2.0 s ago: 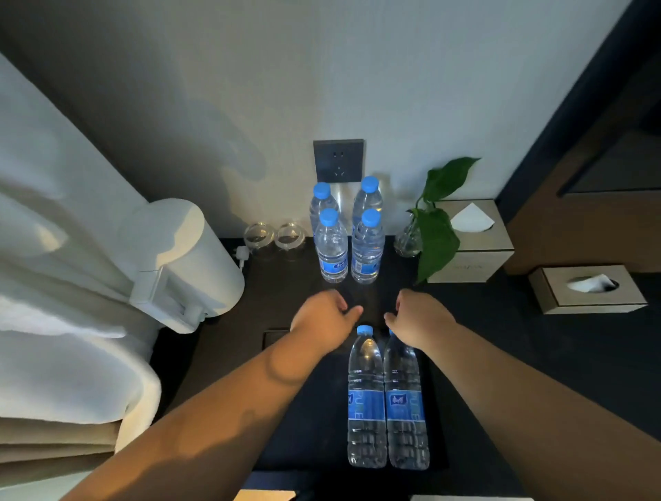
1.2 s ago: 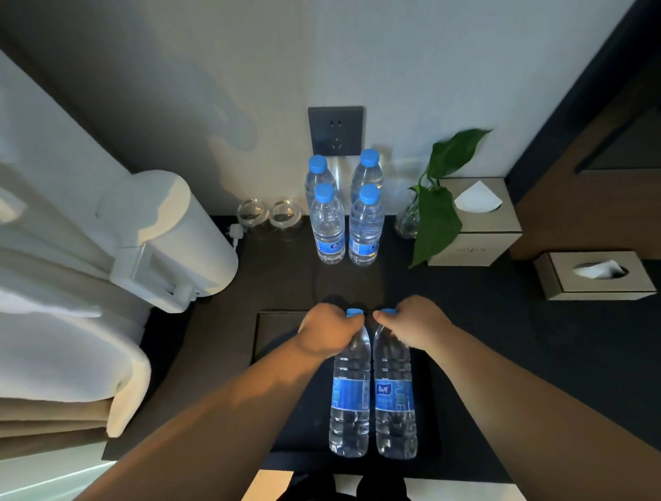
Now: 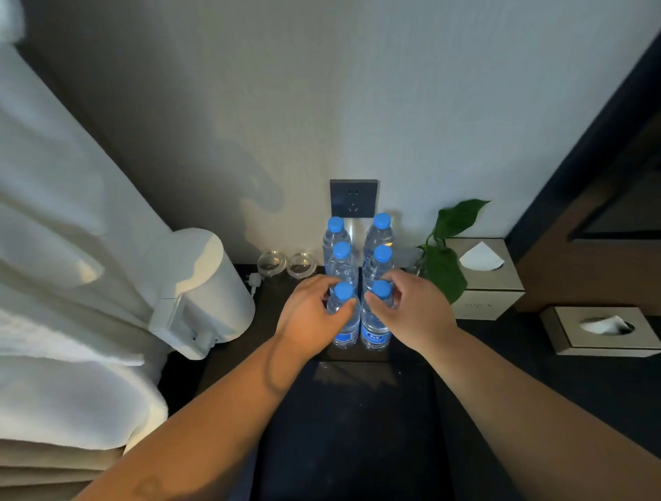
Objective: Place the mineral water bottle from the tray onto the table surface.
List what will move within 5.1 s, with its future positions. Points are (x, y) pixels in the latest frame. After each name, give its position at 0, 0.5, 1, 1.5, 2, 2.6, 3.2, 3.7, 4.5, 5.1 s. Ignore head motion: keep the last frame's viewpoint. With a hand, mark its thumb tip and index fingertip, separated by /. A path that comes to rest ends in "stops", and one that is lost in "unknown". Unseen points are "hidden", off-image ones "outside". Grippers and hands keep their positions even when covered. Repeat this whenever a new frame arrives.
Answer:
water bottle with blue cap: (336, 241) (336, 241) (344, 240) (349, 237) (350, 235) (350, 234) (347, 231) (342, 231) (351, 242) (352, 237)
water bottle with blue cap: (379, 239) (379, 239) (377, 239) (375, 234) (378, 233) (389, 221) (376, 237) (375, 240) (376, 237) (377, 235)
left hand: (351, 300)/(344, 291) (330, 221)/(333, 221) (341, 226)/(341, 217) (346, 216)/(343, 209) (348, 214)/(346, 203) (347, 211)/(348, 195) (339, 211)/(344, 196) (346, 203)/(332, 194) (351, 226)/(339, 221) (357, 221)/(346, 207)
right hand: (368, 293)/(381, 291) (390, 215)/(394, 221) (381, 227)/(383, 224) (371, 215)/(384, 213) (372, 213)/(392, 214) (380, 191)/(404, 195) (374, 221)/(391, 223) (373, 225)/(388, 226) (369, 225)/(388, 224) (369, 219)/(395, 218)

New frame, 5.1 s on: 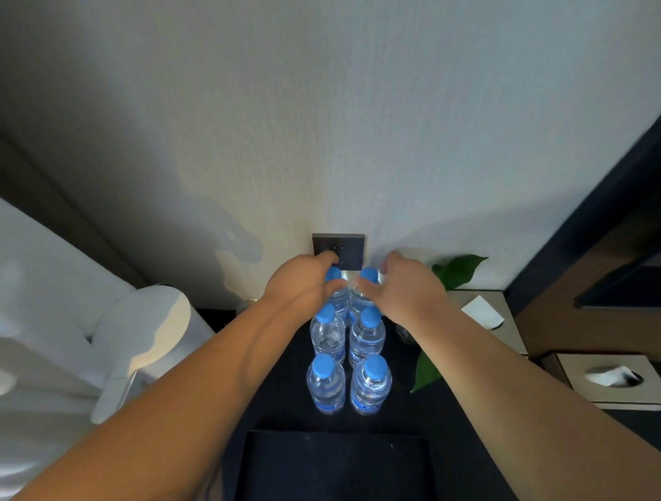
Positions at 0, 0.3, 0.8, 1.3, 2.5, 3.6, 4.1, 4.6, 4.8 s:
left hand: (342, 277)/(331, 259) (333, 333)/(328, 322) (339, 342)/(329, 329) (329, 282)/(331, 261) (333, 278)/(321, 266) (323, 319)/(329, 308) (329, 317)/(330, 303) (328, 323)/(330, 311) (331, 330)/(341, 302)
right hand: (355, 277)/(385, 274) (363, 332)/(365, 320) (364, 342)/(365, 323) (359, 281)/(366, 268) (361, 275)/(374, 266) (354, 314)/(366, 303) (363, 313)/(368, 303) stops

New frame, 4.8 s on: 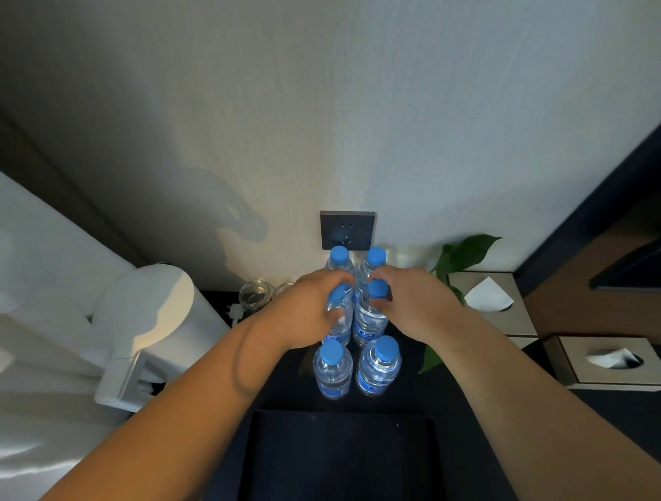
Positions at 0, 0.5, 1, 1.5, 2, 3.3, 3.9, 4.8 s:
water bottle with blue cap: (333, 371) (333, 371) (333, 371) (333, 371) (333, 371) (334, 359) (335, 359) (332, 353)
water bottle with blue cap: (379, 367) (379, 367) (379, 367) (379, 367) (379, 367) (372, 358) stops
left hand: (340, 310)/(350, 283) (341, 297)/(337, 279) (344, 296)/(339, 277) (342, 297)/(336, 283) (341, 298)/(337, 281) (333, 344)/(338, 330) (347, 343)/(327, 329) (338, 332)/(329, 314)
right hand: (374, 293)/(377, 283) (362, 292)/(379, 274) (363, 292)/(377, 276) (364, 292)/(374, 276) (364, 293)/(374, 276) (372, 344)/(376, 322) (372, 335)/(375, 316) (376, 334)/(376, 316)

